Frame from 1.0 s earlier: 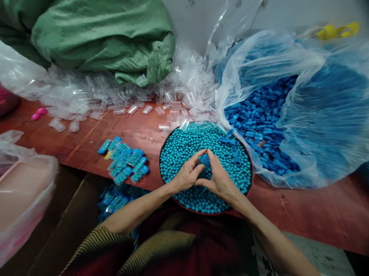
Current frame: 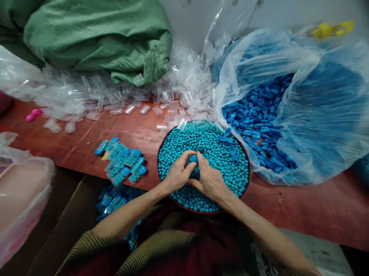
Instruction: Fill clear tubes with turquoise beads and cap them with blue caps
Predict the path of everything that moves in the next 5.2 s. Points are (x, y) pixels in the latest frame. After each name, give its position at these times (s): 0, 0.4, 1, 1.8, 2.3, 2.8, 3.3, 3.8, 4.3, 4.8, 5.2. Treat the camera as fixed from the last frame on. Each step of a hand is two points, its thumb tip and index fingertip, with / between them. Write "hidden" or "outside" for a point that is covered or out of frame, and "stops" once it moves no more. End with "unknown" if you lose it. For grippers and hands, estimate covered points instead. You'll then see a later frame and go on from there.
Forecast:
bead-filled tube with blue cap: (194, 164) (134, 155) (137, 159) (137, 159) (137, 159) (137, 159) (137, 159) (137, 159) (137, 159) (137, 159) hidden
bead-filled tube with blue cap: hidden hidden (199, 150) (197, 149) (199, 150) (200, 153) (200, 157) (201, 159) (202, 159) (199, 164) (129, 153)
left hand: (195, 162)/(197, 155) (142, 150)/(141, 143) (201, 153)/(200, 149) (197, 149)/(197, 148) (199, 154)/(199, 151) (200, 156)/(202, 148) (202, 158)/(204, 149) (203, 160)/(202, 151) (206, 162)/(206, 151) (202, 161)/(202, 155) (137, 153)/(133, 143)
right hand: (187, 176)/(195, 153) (228, 151)/(235, 148) (219, 160)/(221, 162) (220, 158)/(209, 153) (208, 152)/(202, 144) (205, 154)/(202, 155) (207, 159)/(202, 159) (210, 154)/(208, 143) (193, 170)/(201, 147) (191, 174)/(197, 151) (205, 168)/(207, 149)

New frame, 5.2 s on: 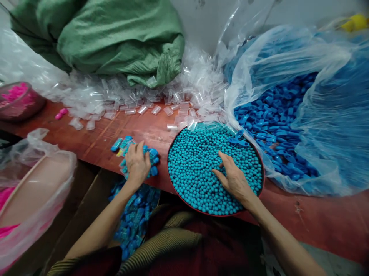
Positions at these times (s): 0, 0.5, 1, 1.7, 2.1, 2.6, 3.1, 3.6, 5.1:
pile of capped bead tubes: (130, 159) (129, 160) (125, 150) (120, 158) (123, 159) stops
bunch of clear tubes: hidden hidden (210, 125) (208, 129) (205, 129) (208, 142) (208, 144) (208, 155) (203, 158)
left hand: (149, 151)/(145, 142) (153, 168)/(154, 160) (151, 151)/(148, 141) (149, 151)/(149, 147) (192, 126)/(191, 121) (198, 141)/(207, 136) (195, 140)/(198, 139) (192, 159)/(189, 146) (202, 162)/(199, 156)
right hand: (215, 169)/(218, 150) (225, 167)/(223, 154) (228, 150)/(224, 145) (214, 127)/(211, 121) (215, 134)/(216, 121) (215, 145)/(208, 136) (225, 147)/(224, 140) (229, 160)/(225, 153) (206, 169)/(205, 155)

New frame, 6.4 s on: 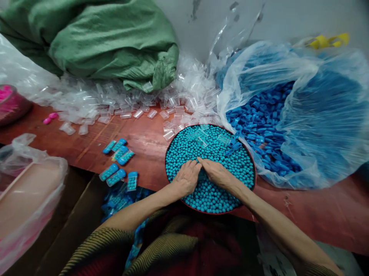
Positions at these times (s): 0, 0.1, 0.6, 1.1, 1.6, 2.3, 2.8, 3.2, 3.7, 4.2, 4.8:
left hand: (195, 176)/(201, 165) (196, 177)/(201, 161) (198, 178)/(201, 162) (203, 178)/(203, 159) (193, 170)/(195, 169) (198, 166)/(197, 158) (198, 173)/(202, 158) (193, 180)/(197, 161) (190, 173)/(195, 168) (201, 180)/(196, 174) (192, 178)/(197, 166)
right hand: (208, 168)/(195, 160) (207, 166)/(196, 161) (200, 151)/(199, 141) (212, 158)/(212, 156) (204, 169)/(201, 170) (201, 169)/(197, 169) (203, 179)/(199, 176) (204, 178)/(200, 177) (204, 178)/(199, 176) (206, 179)/(198, 178) (201, 168)/(193, 163)

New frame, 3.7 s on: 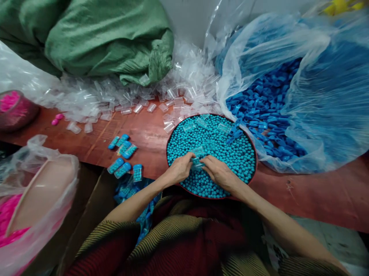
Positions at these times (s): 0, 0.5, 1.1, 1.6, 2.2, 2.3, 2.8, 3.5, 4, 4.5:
bunch of clear tubes: (197, 163) (200, 163) (199, 162) (198, 163) (201, 159) (203, 156) (202, 160) stops
left hand: (190, 163)/(195, 158) (201, 169)/(197, 163) (193, 168)/(198, 156) (197, 169)/(199, 158) (198, 167)/(201, 156) (198, 169)/(202, 157) (199, 167)/(203, 153) (199, 171)/(203, 156) (199, 169)/(203, 149) (198, 170)/(204, 151)
right hand: (204, 167)/(199, 166) (206, 167)/(198, 168) (201, 158)/(193, 154) (209, 147)/(206, 140) (212, 148)/(209, 145) (207, 152)/(203, 149) (224, 131)/(225, 128) (205, 150)/(200, 146) (198, 133)/(189, 129) (203, 137)/(196, 130)

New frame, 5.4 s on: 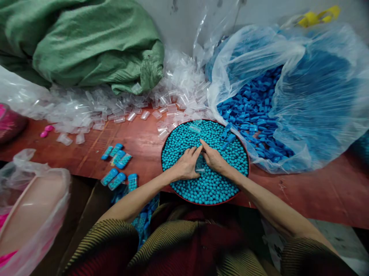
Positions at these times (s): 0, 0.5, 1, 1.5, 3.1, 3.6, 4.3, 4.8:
bunch of clear tubes: (200, 163) (199, 161) (197, 160) (185, 160) (192, 151) (193, 153) (191, 159) hidden
left hand: (198, 174)/(202, 147) (199, 175)/(202, 144) (198, 167)/(200, 144) (181, 167)/(183, 145) (202, 162)/(192, 138) (201, 163)/(190, 138) (192, 165)/(190, 154) (198, 164)/(197, 158)
right hand: (202, 152)/(198, 138) (201, 152)/(195, 147) (205, 187)/(203, 185) (198, 162)/(193, 155) (201, 134)/(196, 135) (203, 129)/(195, 135) (219, 139)/(213, 139) (214, 145)/(214, 145)

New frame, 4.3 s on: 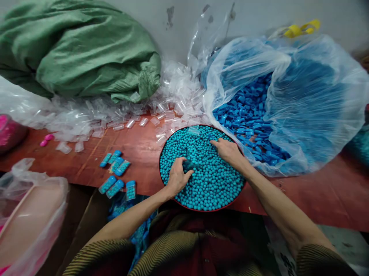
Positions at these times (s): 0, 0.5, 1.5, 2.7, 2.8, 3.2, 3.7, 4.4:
bead-filled tube with blue cap: hidden (194, 164) (187, 162) (193, 168) (193, 169) (193, 171) (192, 171) (182, 171)
blue cap: hidden hidden (202, 159) (197, 166) (196, 167) (195, 170) hidden hidden
left hand: (190, 170)/(187, 160) (196, 169)/(195, 163) (187, 166)/(188, 161) (195, 173)/(197, 160) (196, 173)/(197, 161) (197, 173)/(197, 164) (195, 174)/(195, 157) (183, 173)/(185, 165)
right hand: (216, 144)/(210, 144) (212, 150)/(211, 149) (204, 164)/(198, 158) (201, 170)/(195, 168) (200, 171)/(194, 169) (203, 169)/(198, 157) (187, 184)/(192, 156) (187, 185)/(186, 164)

